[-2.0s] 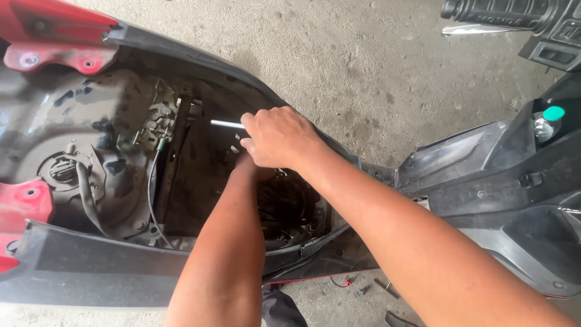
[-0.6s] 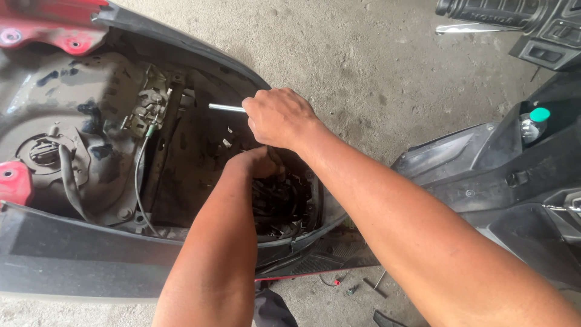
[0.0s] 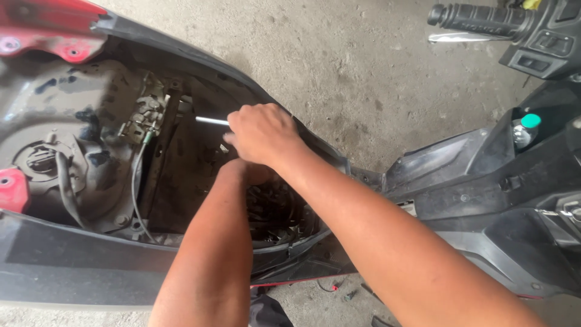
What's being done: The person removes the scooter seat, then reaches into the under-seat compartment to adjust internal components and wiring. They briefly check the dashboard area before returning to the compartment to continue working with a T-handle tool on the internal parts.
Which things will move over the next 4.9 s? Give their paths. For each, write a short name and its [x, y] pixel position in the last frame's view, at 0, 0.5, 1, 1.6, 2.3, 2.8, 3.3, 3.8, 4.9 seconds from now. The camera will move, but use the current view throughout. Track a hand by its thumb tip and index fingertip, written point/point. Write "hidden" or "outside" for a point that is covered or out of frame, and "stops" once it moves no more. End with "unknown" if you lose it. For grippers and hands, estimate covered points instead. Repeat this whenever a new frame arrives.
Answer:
silver T-handle socket wrench: [238, 124] [244, 117] [246, 113] [248, 112] [237, 111] [239, 107] [245, 106] [239, 109] [235, 111]
left hand: [279, 174]/[281, 167] [274, 177]/[276, 176] [275, 174]/[276, 172] [276, 173]/[277, 175] [243, 118]/[243, 124] [205, 100]/[203, 76] [242, 120]/[237, 103] [233, 108]/[230, 110] [228, 110]/[225, 113]
right hand: [245, 130]/[252, 132] [256, 127]/[254, 119] [259, 124]/[253, 123] [257, 119]/[258, 117] [254, 122]/[248, 118] [258, 123]/[256, 117] [262, 123]/[263, 115] [255, 115]/[256, 117] [245, 124]/[256, 122]

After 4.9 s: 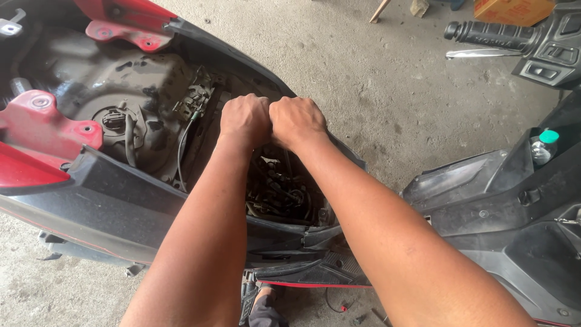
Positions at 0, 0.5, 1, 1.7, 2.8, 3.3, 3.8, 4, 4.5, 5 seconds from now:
silver T-handle socket wrench: [270, 116] [270, 115] [274, 117] [259, 111] [282, 130] [293, 135] [295, 132] [284, 144] [306, 141] [272, 130]
left hand: [263, 115]/[260, 118] [264, 120]/[262, 118] [265, 111]/[263, 119] [243, 111]/[245, 115] [306, 138]/[281, 140] [317, 144]/[292, 143] [290, 137]/[286, 122] [287, 164]/[274, 140] [298, 147]/[291, 138] [279, 142]/[266, 139]
right hand: [278, 128]/[288, 127] [282, 129]/[286, 125] [287, 126]/[289, 127] [263, 117]/[269, 110] [291, 127]/[295, 124] [303, 130]/[312, 131] [306, 136]/[308, 134] [294, 155]/[300, 159] [320, 150]/[321, 147] [289, 127]/[287, 131]

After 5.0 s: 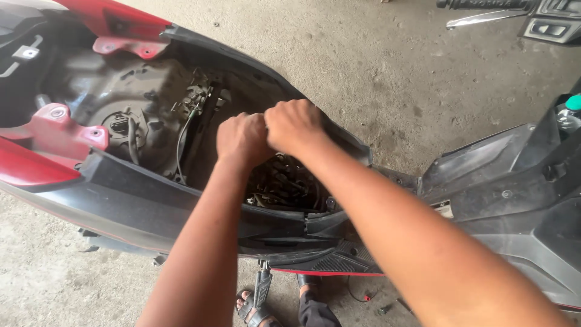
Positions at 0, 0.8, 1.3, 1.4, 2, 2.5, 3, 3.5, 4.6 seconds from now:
silver T-handle socket wrench: [266, 129] [248, 142] [250, 136] [257, 132] [248, 130] [265, 120] [269, 124] [269, 132] [276, 142]
left hand: [274, 139]/[261, 138] [261, 150]/[251, 149] [217, 147]/[223, 137] [238, 145]/[243, 134] [276, 141]/[275, 139] [282, 141]/[283, 138] [285, 145]/[288, 139] [294, 144]/[290, 144] [301, 154]/[299, 153]
right hand: [282, 124]/[282, 128] [253, 138]/[261, 131] [236, 119]/[223, 130] [241, 116]/[234, 137] [290, 133]/[287, 112] [338, 180]/[335, 177] [339, 184]/[337, 184] [339, 182]/[336, 184] [312, 196]/[306, 185]

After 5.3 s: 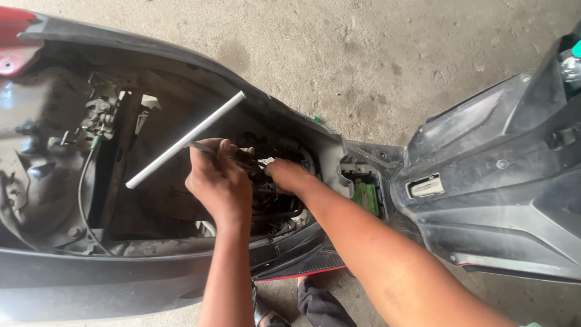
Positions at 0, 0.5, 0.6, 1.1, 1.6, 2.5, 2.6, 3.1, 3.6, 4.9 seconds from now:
silver T-handle socket wrench: [191, 142] [185, 145] [186, 144] [186, 143] [194, 139] [195, 126] [200, 120] [184, 124] [215, 113] [187, 127]
left hand: [223, 140]/[222, 145] [218, 141]/[217, 146] [218, 141]/[218, 147] [221, 141]/[221, 144] [229, 139]/[229, 143] [236, 135]/[234, 137] [238, 133]/[234, 137] [241, 134]/[237, 136] [235, 141]/[238, 133] [230, 135]/[226, 136]
right hand: [281, 183]/[274, 178] [283, 182]/[274, 174] [282, 180]/[276, 174] [276, 182]/[278, 173] [285, 149]/[289, 150] [250, 92]/[237, 110] [209, 83]/[212, 111] [204, 154]/[202, 156] [313, 127]/[295, 128] [276, 178]/[277, 168]

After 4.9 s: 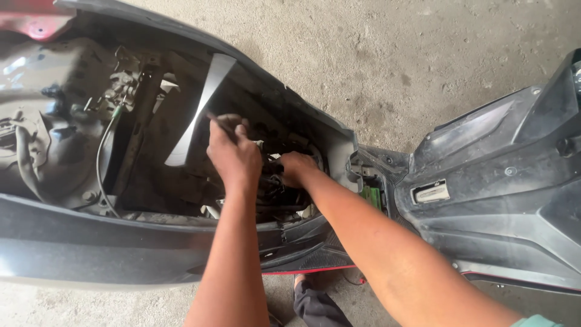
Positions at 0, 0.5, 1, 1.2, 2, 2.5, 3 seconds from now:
silver T-handle socket wrench: [202, 112] [231, 87] [231, 75] [217, 80] [190, 83] [182, 89] [180, 91]
left hand: [241, 123]/[238, 125] [260, 112]/[260, 110] [257, 103]/[252, 108] [249, 100]/[249, 105] [227, 98]/[227, 101] [220, 99]/[220, 102] [219, 101]/[220, 102]

